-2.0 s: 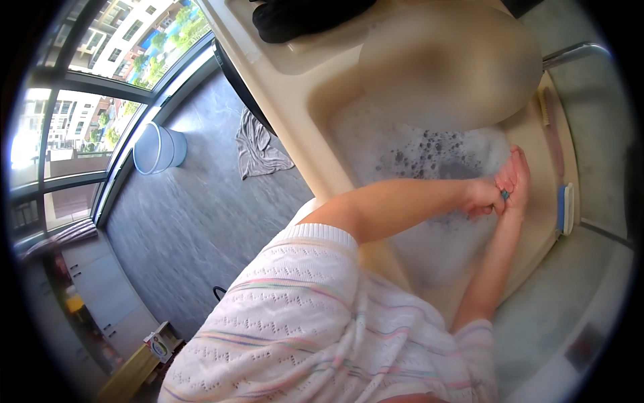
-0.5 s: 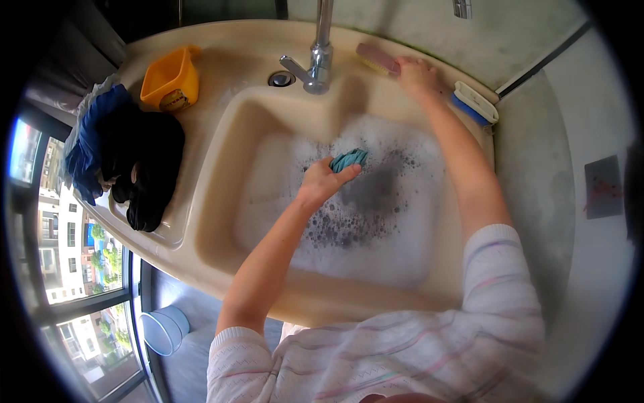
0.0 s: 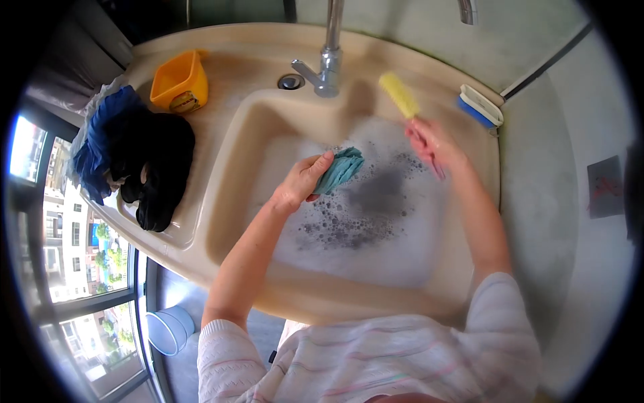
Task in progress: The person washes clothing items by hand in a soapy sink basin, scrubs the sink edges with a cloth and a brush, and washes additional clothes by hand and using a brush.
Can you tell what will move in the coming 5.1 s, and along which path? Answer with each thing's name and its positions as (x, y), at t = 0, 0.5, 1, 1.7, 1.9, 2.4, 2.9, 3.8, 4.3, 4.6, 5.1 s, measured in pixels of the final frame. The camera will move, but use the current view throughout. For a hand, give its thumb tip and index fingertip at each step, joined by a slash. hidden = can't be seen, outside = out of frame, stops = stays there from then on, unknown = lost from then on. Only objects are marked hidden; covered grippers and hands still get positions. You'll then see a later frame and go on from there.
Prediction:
small teal cloth: (339, 169) (242, 62) (293, 66) (231, 117) (220, 134) (219, 138) (359, 42) (407, 83) (382, 73) (403, 79) (414, 76)
pink-handled brush with yellow bristles: (414, 119) (406, 176) (405, 194) (330, 159) (294, 124) (239, 83) stops
left hand: (333, 156)/(332, 170) (242, 70)/(234, 64) (286, 73)/(288, 71) (221, 124)/(225, 119) (211, 146)/(215, 139) (220, 147)/(224, 136) (304, 190)/(310, 181) (299, 197)/(304, 191) (298, 196)/(304, 189) (301, 189)/(307, 181) (410, 83)/(412, 71)
right hand: (409, 132)/(408, 143) (407, 180)/(409, 188) (403, 199)/(401, 203) (324, 167)/(330, 169) (280, 130)/(285, 132) (258, 136)/(269, 117) (361, 50)/(360, 41) (419, 85)/(414, 81) (393, 73)/(385, 68) (434, 83)/(427, 65) (482, 123)/(485, 101)

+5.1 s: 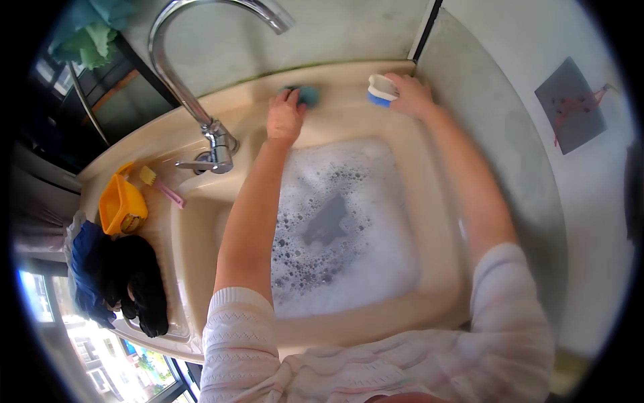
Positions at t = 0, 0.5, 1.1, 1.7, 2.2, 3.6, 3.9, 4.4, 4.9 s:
small teal cloth: (304, 96) (369, 83) (413, 90) (416, 99) (418, 92) (369, 105) (260, 104) (281, 102) (395, 95)
blue and white scrub brush: (387, 92) (435, 156) (431, 157) (430, 156) (430, 157) (432, 157) (432, 156) (431, 156) (427, 99)
left hand: (302, 105)/(299, 93) (367, 88)/(356, 83) (412, 97)/(407, 91) (412, 101)/(418, 93) (412, 87)/(412, 75) (360, 102)/(367, 96) (263, 106)/(261, 98) (279, 104)/(280, 93) (390, 97)/(396, 90)
right hand: (396, 103)/(389, 78) (439, 150)/(431, 145) (444, 152)/(425, 148) (442, 151)/(423, 146) (442, 151)/(423, 146) (440, 151)/(421, 145) (440, 150)/(421, 144) (439, 153)/(419, 146) (431, 98)/(418, 88)

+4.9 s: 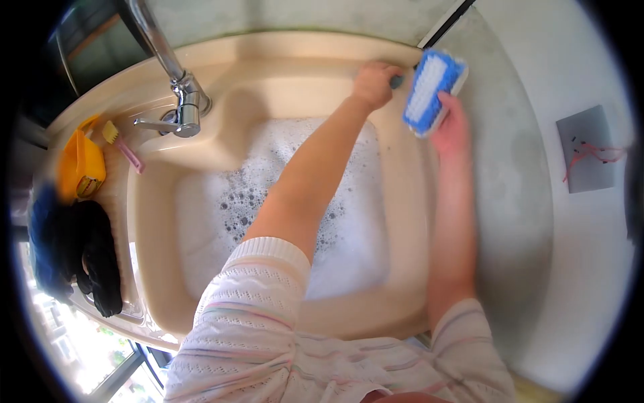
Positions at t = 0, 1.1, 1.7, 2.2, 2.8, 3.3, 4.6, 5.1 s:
small teal cloth: (395, 81) (320, 213) (316, 217) (300, 222) (290, 224) (271, 211) (282, 204) (245, 210)
blue and white scrub brush: (434, 93) (389, 66) (377, 60) (378, 61) stops
left hand: (390, 81)/(398, 76) (309, 217)/(323, 209) (305, 221)/(319, 212) (290, 227)/(304, 216) (280, 229)/(293, 214) (266, 220)/(261, 201) (253, 196)/(259, 204) (239, 194)/(255, 192)
right hand: (440, 93)/(427, 79) (386, 54)/(381, 51) (370, 66)/(378, 55) (388, 69)/(376, 49) (395, 67)/(389, 55) (277, 215)/(279, 206) (292, 187)/(290, 179) (240, 231)/(241, 215)

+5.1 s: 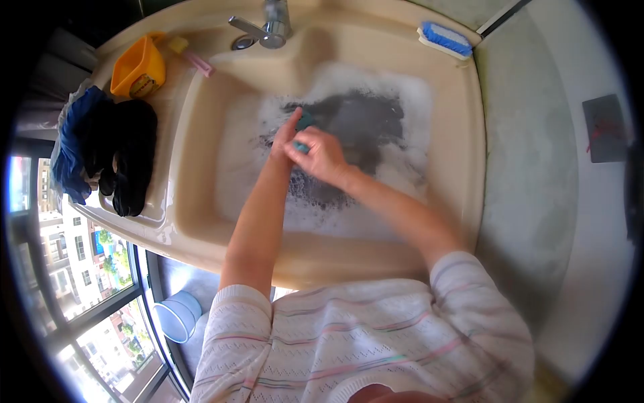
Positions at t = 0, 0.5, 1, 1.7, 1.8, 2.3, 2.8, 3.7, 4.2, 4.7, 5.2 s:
small teal cloth: (304, 131) (318, 135) (330, 127) (331, 122) (326, 120) (329, 153) (335, 129) (335, 127) (344, 123) (337, 130) (144, 115)
left hand: (300, 117)/(314, 120) (293, 121)/(299, 127) (292, 112)/(299, 117) (290, 119)/(283, 112) (293, 117)/(283, 107) (324, 115)/(343, 128) (346, 127)/(348, 118) (345, 140)/(340, 142) (361, 134)/(352, 140) (342, 141)/(337, 140) (164, 122)/(138, 115)
right hand: (296, 145)/(301, 133) (342, 113)/(347, 113) (358, 107)/(366, 106) (356, 115)/(362, 94) (351, 129)/(350, 105) (339, 151)/(326, 144) (344, 106)/(319, 109) (311, 101)/(313, 106) (335, 88)/(330, 90) (317, 95)/(316, 99) (333, 159)/(333, 142)

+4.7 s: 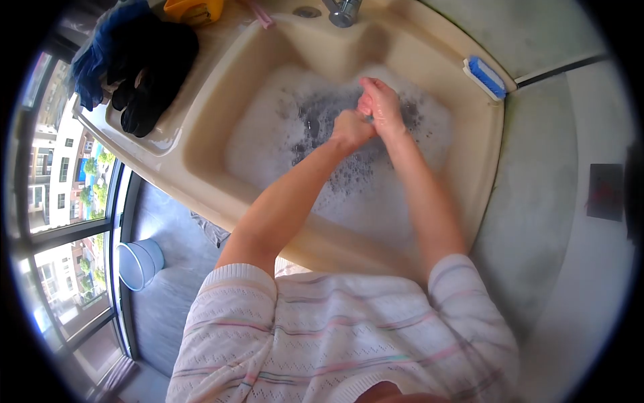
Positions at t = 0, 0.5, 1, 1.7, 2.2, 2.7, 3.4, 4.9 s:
small teal cloth: (369, 119) (190, 40) (220, 42) (211, 53) stops
grey towel with blue stripes: hidden hidden (373, 153) (362, 152) (355, 145) (348, 113) (359, 137) (375, 125)
left hand: (371, 131)/(366, 128) (210, 52)/(186, 36) (222, 48)/(218, 34) (358, 109)/(362, 113) (341, 109)/(338, 106) (334, 104)/(346, 105) (340, 103)/(341, 110) (321, 113)/(320, 117)
right hand: (364, 80)/(361, 84) (350, 149)/(354, 134) (395, 127)/(398, 126) (370, 103)/(373, 112) (391, 128)/(390, 123) (319, 114)/(324, 113) (398, 115)/(400, 122) (410, 146)/(410, 152)

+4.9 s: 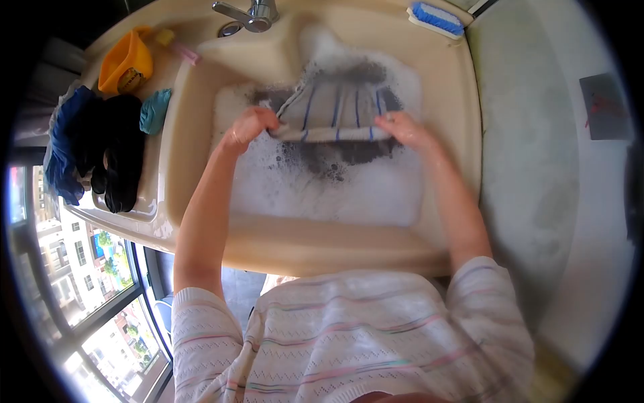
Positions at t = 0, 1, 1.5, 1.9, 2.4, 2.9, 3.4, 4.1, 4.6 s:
grey towel with blue stripes: (332, 113) (314, 115) (319, 120) (316, 132) (319, 127) (323, 123) (319, 139) (327, 95) (283, 71)
left hand: (273, 124)/(274, 128) (290, 110)/(302, 111) (287, 115)/(281, 113) (282, 109)/(281, 106) (295, 95)/(302, 99) (278, 105)/(276, 99) (303, 98)/(307, 102) (350, 50)/(344, 40) outside
right hand: (377, 120)/(381, 125) (277, 134)/(283, 127) (351, 95)/(353, 103) (340, 97)/(340, 102) (342, 85)/(348, 88) (357, 95)/(356, 93) (316, 99)/(321, 104) (340, 29)/(321, 20) (351, 124)/(347, 122)

